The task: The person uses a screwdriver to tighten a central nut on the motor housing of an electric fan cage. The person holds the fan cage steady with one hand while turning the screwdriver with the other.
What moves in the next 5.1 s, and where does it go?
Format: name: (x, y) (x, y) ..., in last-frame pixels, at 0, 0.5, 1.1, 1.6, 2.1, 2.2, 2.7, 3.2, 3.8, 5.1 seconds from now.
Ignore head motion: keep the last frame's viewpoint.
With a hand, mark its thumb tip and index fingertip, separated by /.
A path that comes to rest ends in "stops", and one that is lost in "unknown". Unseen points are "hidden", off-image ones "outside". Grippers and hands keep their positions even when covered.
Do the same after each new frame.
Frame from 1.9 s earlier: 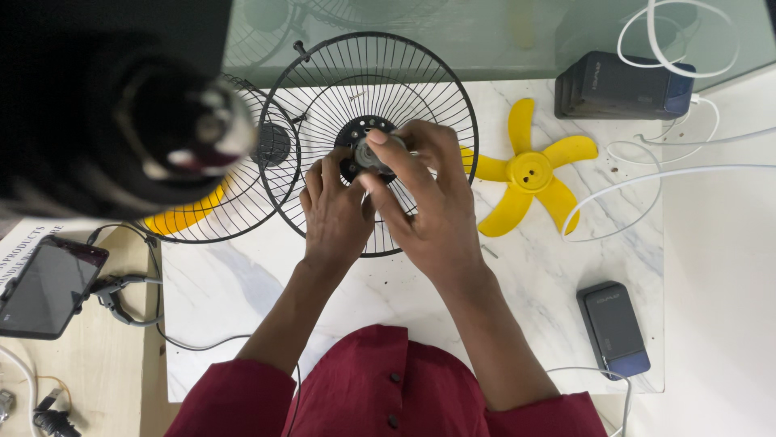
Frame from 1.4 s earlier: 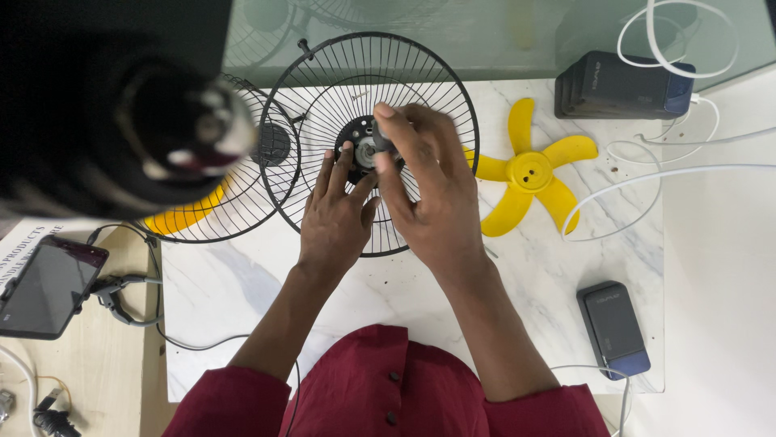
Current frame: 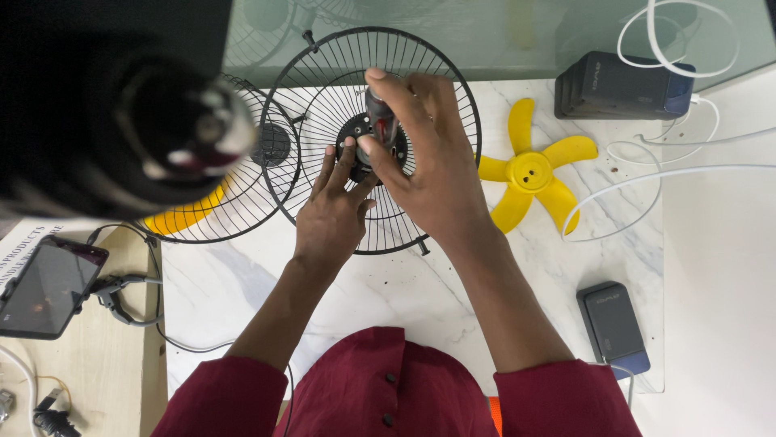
screwdriver with black and red handle: (381, 119) (381, 107) (373, 121) (392, 118) (389, 137) (390, 133) (397, 140) (389, 120) (382, 124) (376, 112)
right hand: (369, 139)/(378, 83) (371, 123)/(372, 68) (358, 140)/(360, 77) (390, 134)/(391, 86) (386, 151)/(390, 111) (388, 151)/(393, 108) (398, 150)/(404, 100) (383, 134)/(387, 79) (376, 138)/(375, 86) (362, 130)/(362, 67)

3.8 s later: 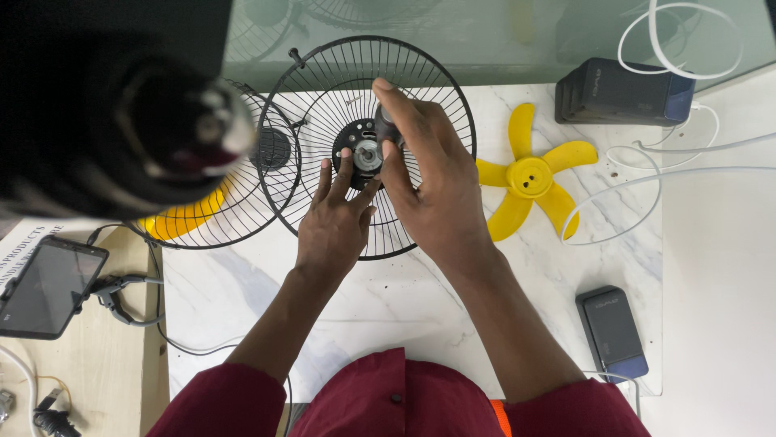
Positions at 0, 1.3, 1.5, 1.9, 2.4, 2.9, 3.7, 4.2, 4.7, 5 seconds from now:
screwdriver with black and red handle: (388, 130) (381, 118) (379, 110) (382, 116) (362, 113) (355, 125) (369, 138) (364, 154) (395, 154) (400, 153)
left hand: (374, 211)/(382, 177) (369, 208)/(379, 173) (362, 211)/(375, 174) (363, 208)/(378, 173) (360, 204)/(379, 174) (362, 208)/(377, 180) (356, 212)/(366, 178) (357, 188)/(355, 135) (369, 193)/(379, 144) (372, 194)/(387, 144)
right hand: (381, 144)/(382, 93) (367, 135)/(368, 73) (372, 129)/(369, 74) (366, 130)/(367, 70) (350, 130)/(350, 75) (360, 135)/(343, 82) (366, 155)/(370, 113) (346, 165)/(347, 122) (372, 190)/(358, 133) (375, 194)/(364, 132)

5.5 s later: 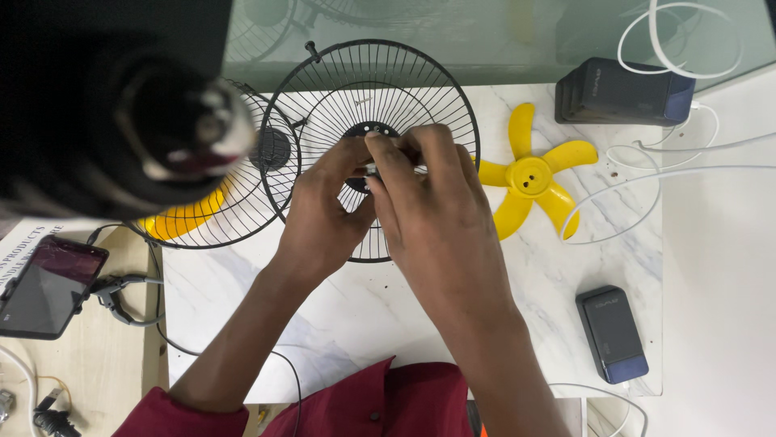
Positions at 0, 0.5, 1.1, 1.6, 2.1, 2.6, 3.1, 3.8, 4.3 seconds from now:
screwdriver with black and red handle: (406, 155) (436, 161) (463, 195) (481, 235) (475, 291) (469, 286) (453, 267) (435, 263) (435, 223)
left hand: (380, 196)/(381, 145) (360, 178)/(356, 149) (377, 156)/(378, 151) (360, 166)/(355, 139) (279, 165)/(286, 136) (333, 233)/(307, 210) (318, 199)/(320, 187) (311, 151)/(320, 139) (305, 155)/(309, 141)
right hand: (371, 187)/(375, 134) (425, 173)/(459, 128) (462, 200)/(493, 163) (517, 201)/(543, 162) (448, 211)/(469, 205) (446, 210)/(461, 202) (447, 206)/(465, 163) (415, 216)/(420, 190) (412, 200)/(409, 197)

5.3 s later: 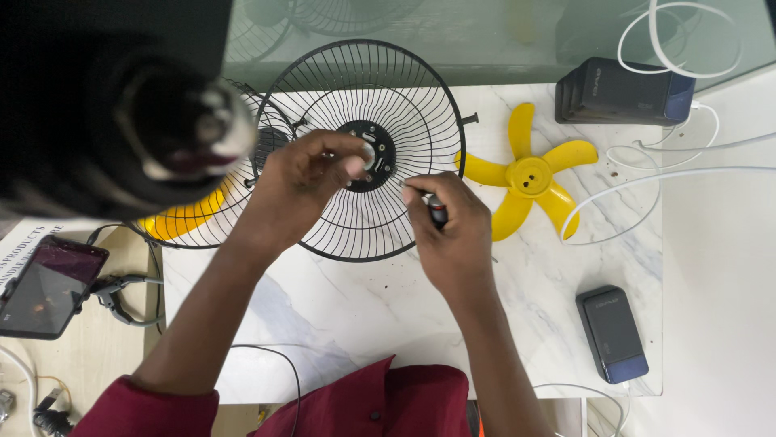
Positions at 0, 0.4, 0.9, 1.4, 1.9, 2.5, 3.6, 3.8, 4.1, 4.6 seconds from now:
screwdriver with black and red handle: (436, 215) (467, 235) (497, 255) (486, 238) (485, 242) (456, 241) (413, 142) (410, 138) (420, 138) (400, 125)
left hand: (359, 169)/(361, 151) (351, 178)/(339, 137) (366, 184)/(360, 149) (367, 184)/(363, 159) (363, 181)/(360, 157) (353, 181)/(354, 150) (376, 177)/(371, 169) (378, 172)/(375, 166) (384, 170)/(382, 158) (382, 173)/(380, 160)
right hand: (407, 193)/(411, 185) (422, 198)/(428, 197) (439, 196)/(436, 196) (430, 188)/(428, 185) (428, 190)/(427, 173) (422, 185)/(437, 142) (392, 138)/(415, 113) (389, 135)/(413, 106) (399, 134)/(424, 104) (382, 132)/(397, 90)

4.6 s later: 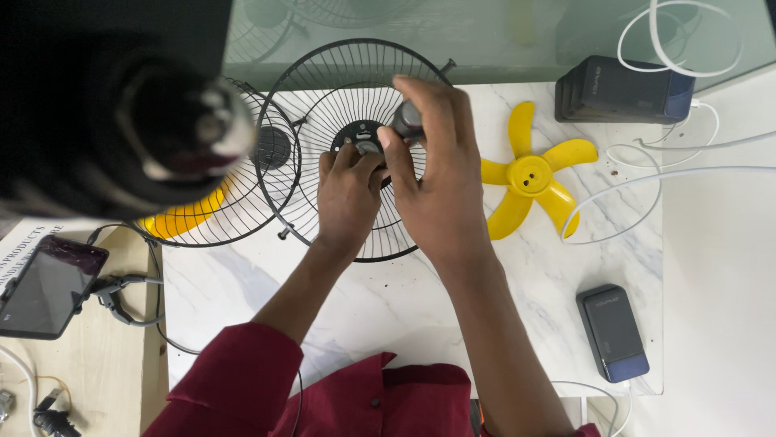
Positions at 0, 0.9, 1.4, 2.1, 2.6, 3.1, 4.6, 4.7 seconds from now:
screwdriver with black and red handle: (404, 125) (401, 147) (391, 151) (367, 148) (379, 140) (387, 136) (373, 129) (376, 130)
left hand: (383, 173)/(382, 161) (385, 178)/(386, 162) (376, 176)/(378, 163) (350, 185)/(345, 162) (360, 211)/(355, 170) (359, 211)/(354, 170) (355, 213)/(351, 132) (356, 212)/(351, 131)
right hand: (386, 132)/(402, 90) (397, 160)/(406, 115) (379, 163)/(389, 123) (353, 169)/(346, 130) (369, 152)/(382, 107) (361, 158)/(375, 114) (369, 147)/(368, 101) (369, 141)/(372, 92)

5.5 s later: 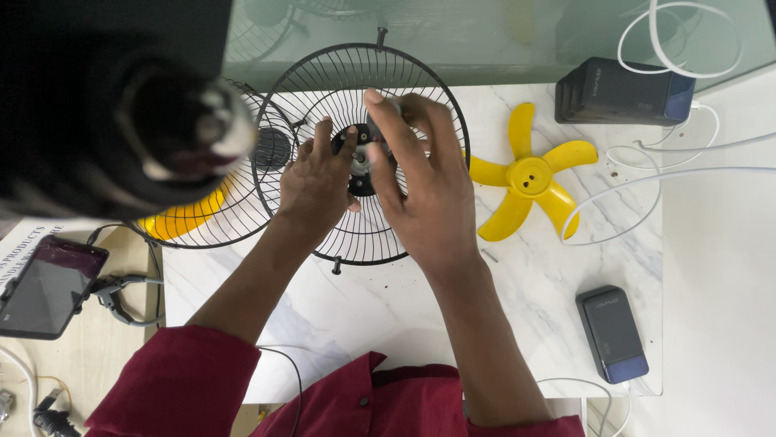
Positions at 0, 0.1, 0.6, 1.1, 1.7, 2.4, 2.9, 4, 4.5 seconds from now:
screwdriver with black and red handle: (381, 125) (374, 138) (388, 124) (374, 133) (381, 138) (382, 138) (387, 145) (383, 143) (383, 133)
right hand: (371, 146)/(373, 105) (361, 150)/(365, 104) (377, 148)/(376, 98) (364, 150)/(358, 111) (364, 152)/(362, 112) (380, 159)/(371, 110) (371, 153)/(377, 107) (383, 163)/(381, 112) (363, 158)/(380, 87)

